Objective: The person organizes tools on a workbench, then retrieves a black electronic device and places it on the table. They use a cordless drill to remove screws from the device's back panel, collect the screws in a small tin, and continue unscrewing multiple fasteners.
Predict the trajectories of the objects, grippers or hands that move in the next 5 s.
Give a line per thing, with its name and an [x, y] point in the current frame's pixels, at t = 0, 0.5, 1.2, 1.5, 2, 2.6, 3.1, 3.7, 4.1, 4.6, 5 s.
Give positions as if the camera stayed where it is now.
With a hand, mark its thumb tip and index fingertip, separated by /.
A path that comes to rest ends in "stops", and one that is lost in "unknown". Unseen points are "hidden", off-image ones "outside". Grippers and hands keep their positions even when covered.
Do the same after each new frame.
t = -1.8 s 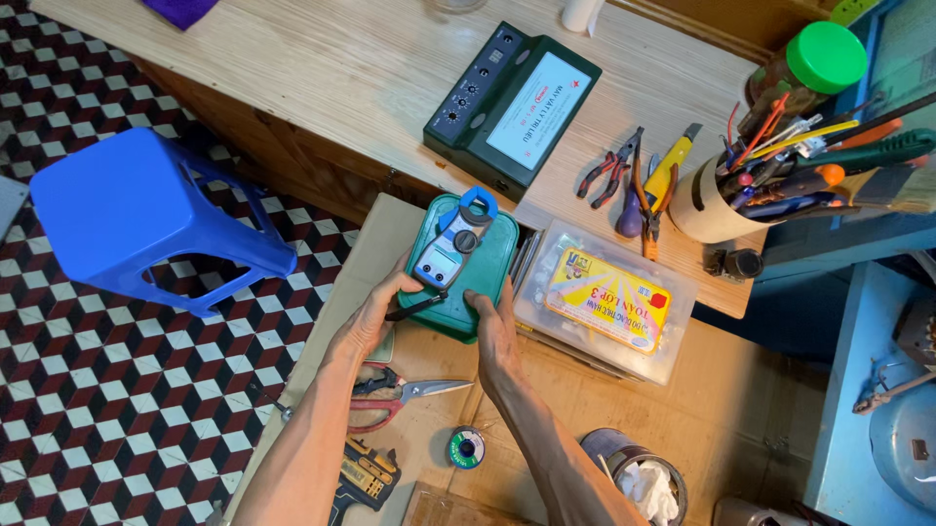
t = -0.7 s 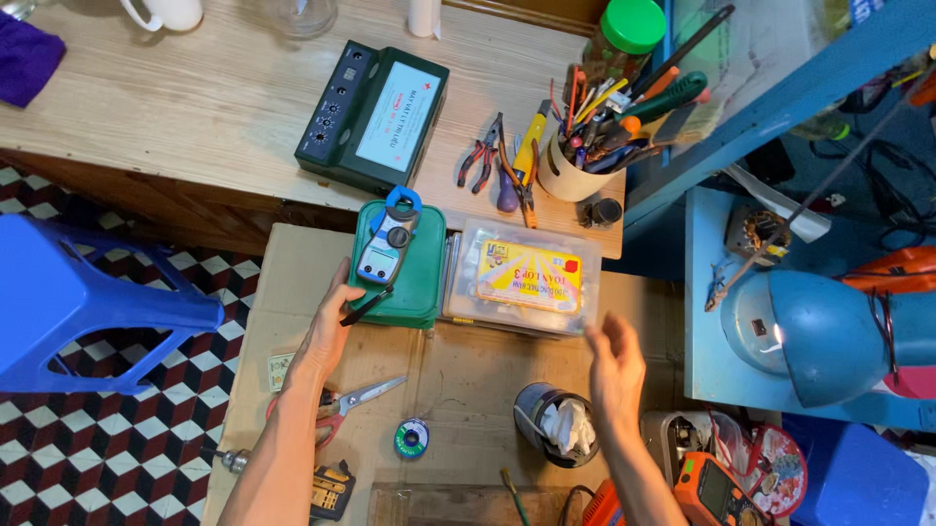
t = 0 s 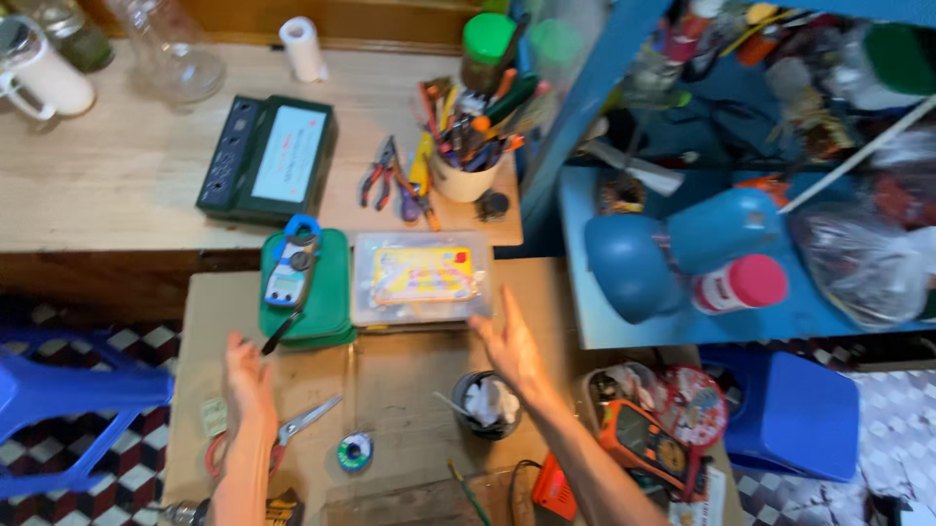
knotted clear plastic bag of wires: [866, 263] [866, 263] [866, 263] [866, 263] [868, 262] [815, 270] [839, 262] [768, 98] stops
flat dark brown pad: hidden [836, 127] [836, 127] [836, 127] [831, 149] [826, 155] [914, 72] outside stops
white and green carton: hidden [934, 273] [934, 273] [934, 273] [934, 273] [934, 273] [934, 273] [934, 273] [935, 288] [872, 228] [872, 228]
orange soldering gun: [763, 191] [763, 191] [763, 191] [763, 191] [763, 191] [763, 191] [763, 191] [763, 191] [763, 191] [763, 191] [728, 216]
left hand: [244, 346]/[233, 332] [599, 468]/[634, 453] [833, 504]/[821, 488] [878, 447]/[866, 441] outside [924, 266]/[917, 249] outside outside/[911, 171] [903, 364]/[861, 342] [858, 392]/[815, 371] [792, 448]/[756, 433]
right hand: [472, 317]/[507, 283] [663, 497]/[652, 453] [872, 466]/[846, 433] outside [930, 128]/outside [898, 132]/[899, 119] outside outside outside [845, 243]/[856, 204] [758, 239]/[748, 198]

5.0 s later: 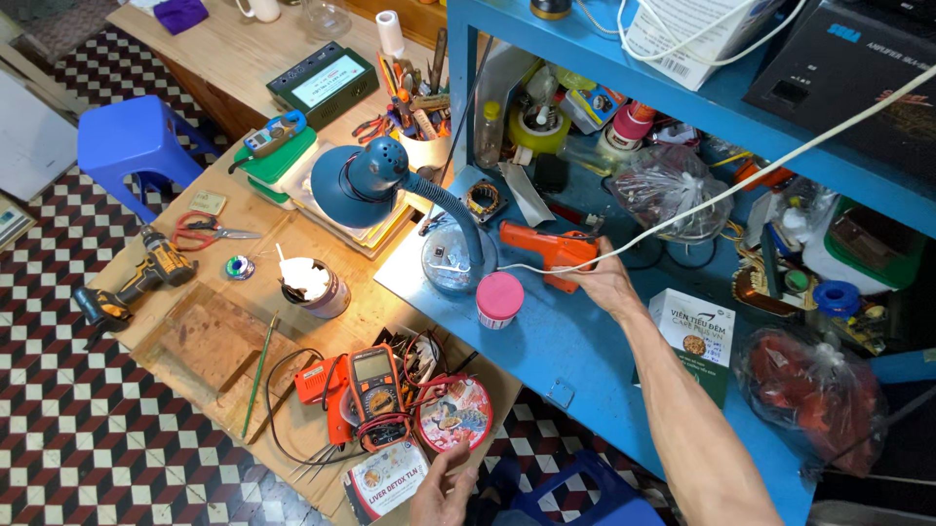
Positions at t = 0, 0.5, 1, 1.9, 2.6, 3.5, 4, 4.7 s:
orange soldering gun: [553, 251] [578, 322] [588, 313] stops
thin green paintbrush: [259, 377] [259, 377] [259, 377] [259, 377] [259, 377] [262, 342] [210, 375] [294, 83]
left hand: [473, 470]/[465, 444] [537, 449]/[533, 423] [545, 445]/[550, 432] outside [286, 502]/[300, 500] [272, 383]/[264, 387] [194, 419]/[199, 411] [242, 311]/[243, 319]
right hand: [554, 275]/[579, 246] [593, 319]/[595, 313] [614, 352]/[632, 335] outside/[451, 524] outside/[270, 521] [251, 478]/[268, 471] [219, 362]/[231, 357] [278, 73]/[289, 73]

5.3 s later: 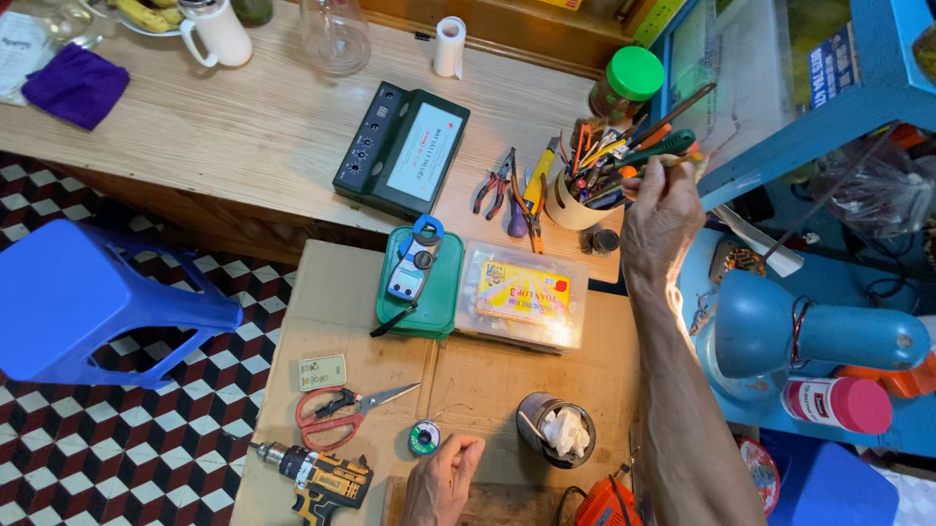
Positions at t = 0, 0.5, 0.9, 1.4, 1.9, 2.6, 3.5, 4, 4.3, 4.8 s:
thin green paintbrush: [643, 169] [631, 182] [627, 181] [627, 181] [627, 181] [627, 181] hidden hidden hidden hidden
bunch of pliers and hand tools: [509, 197] [509, 197] [524, 204] [526, 199] [527, 197] [507, 179] [469, 318] [517, 489] outside outside
yellow utility knife: [538, 177] [538, 177] [538, 177] [553, 169] [560, 162] [560, 162] [534, 214] outside outside outside
left hand: [476, 446]/[474, 446] [507, 214]/[505, 206] [509, 191]/[501, 184] [538, 192]/[501, 195] [536, 192]/[525, 206] [529, 174]/[515, 178] [492, 307]/[492, 313] [545, 500]/[536, 489] outside outside
right hand: [654, 165]/[651, 167] [619, 177]/[621, 175] [571, 230]/[575, 227] [537, 220]/[547, 212] [536, 212]/[534, 205] [542, 197]/[534, 201] [530, 229]/[528, 223] outside outside outside

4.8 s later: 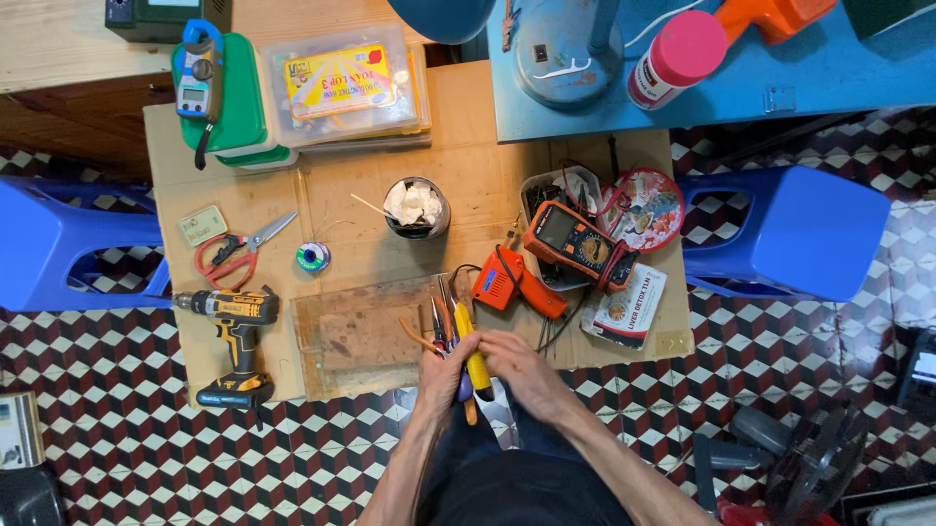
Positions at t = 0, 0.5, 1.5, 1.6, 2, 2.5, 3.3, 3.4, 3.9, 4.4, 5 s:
orange soldering gun with black cord: [512, 282] [500, 286] [500, 288] [497, 290] [547, 398] [647, 424] [507, 317] [508, 313] [532, 305] stops
bunch of pliers and hand tools: [445, 339] [389, 379] [377, 347] [377, 342] [438, 308] [489, 271] [495, 262] stops
yellow utility knife: [469, 345] [412, 376] [402, 358] [402, 355] [459, 325] [509, 275] [516, 260] stops
flat wooden work board: [366, 335] [366, 335] [366, 335] [366, 335] [366, 335] [366, 335] [377, 344] [377, 341] [378, 335] [383, 318] [383, 318]
blue gooseneck desk lamp: [505, 29] [505, 29] [505, 29] [505, 29] [505, 29] [505, 29] [505, 29] [505, 29] [505, 29] [505, 29] [504, 4]
left hand: [472, 335]/[470, 338] [408, 371]/[412, 376] [400, 350]/[399, 362] [400, 351]/[396, 359] [460, 319]/[457, 317] [517, 281]/[504, 273] [328, 384]/[343, 392] [325, 382]/[348, 388] [327, 377]/[309, 387] [367, 251]/[354, 225] outside
right hand: [494, 364]/[482, 345] [510, 316]/[524, 279] [520, 318]/[540, 298] [515, 322]/[537, 305] [589, 446]/[603, 421] [669, 479]/[705, 458] [528, 342]/[536, 322] [529, 333]/[536, 305] [455, 376]/[479, 356] [490, 313]/[502, 301] [568, 97]/[605, 38]

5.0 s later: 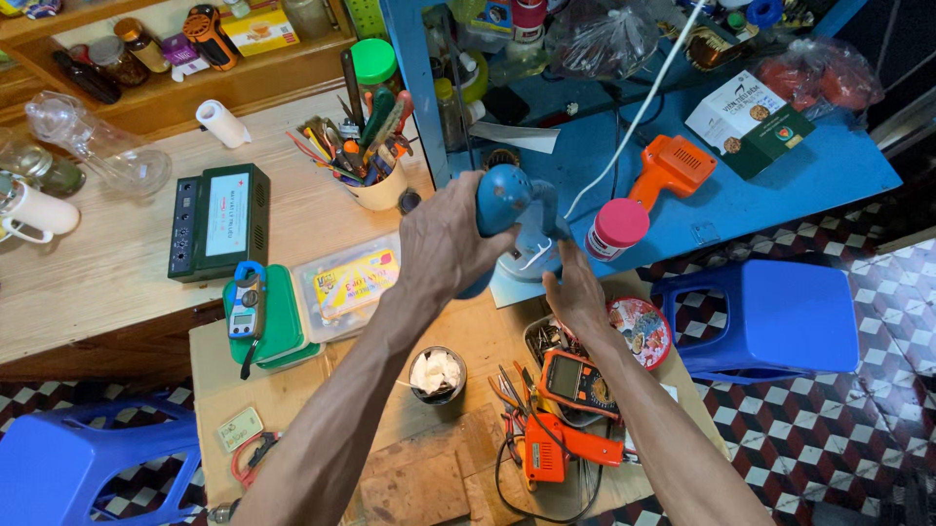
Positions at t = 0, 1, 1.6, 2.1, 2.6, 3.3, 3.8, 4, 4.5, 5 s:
blue gooseneck desk lamp: [490, 226] [508, 258] [480, 275] stops
tin can stuffed with tissue: [437, 376] [437, 376] [439, 376] [448, 335] hidden hidden hidden hidden [457, 304] [457, 304]
orange multimeter with leads: [581, 384] [581, 384] [581, 384] [581, 384] [581, 384] [582, 379] [536, 417] [493, 459] outside outside
left hand: [517, 227]/[485, 179] [507, 253]/[466, 202] [460, 398]/[407, 366] [474, 340]/[432, 321] [498, 327]/[472, 305] [532, 424]/[523, 408] [559, 431]/[556, 418] [499, 469]/[504, 439] outside outside
right hand: [547, 271]/[563, 230] [535, 280]/[562, 236] [525, 427]/[548, 386] [533, 471]/[553, 433] [598, 503]/[613, 480] [595, 417]/[611, 352] [565, 469]/[587, 383] [563, 497]/[573, 406] [512, 507]/[497, 482] [335, 403]/[333, 394]

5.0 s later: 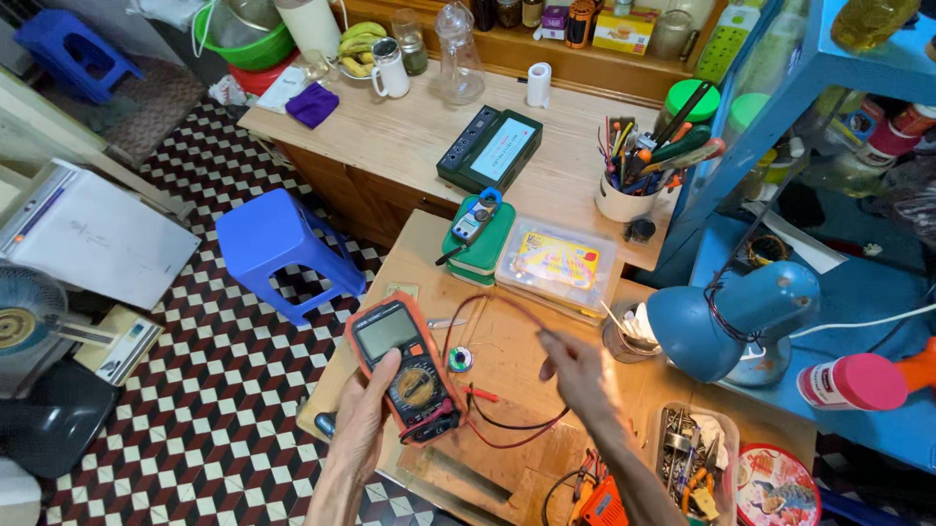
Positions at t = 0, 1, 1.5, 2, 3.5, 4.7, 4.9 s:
tin can stuffed with tissue: [629, 332] [629, 332] [629, 332] hidden [658, 337] [662, 364] [662, 364]
orange multimeter with leads: [405, 368] [530, 252] [522, 241] stops
clear tub of small metal parts: [693, 465] [693, 465] [671, 469] [685, 481] [710, 475] stops
left hand: [392, 351]/[401, 339] [518, 268]/[511, 233] [503, 434]/[511, 398] [561, 471]/[550, 437] [679, 323]/[677, 314] outside outside
right hand: [543, 331]/[536, 324] [591, 346]/[603, 346] [697, 415]/[705, 422] [721, 439]/[722, 445] outside outside outside

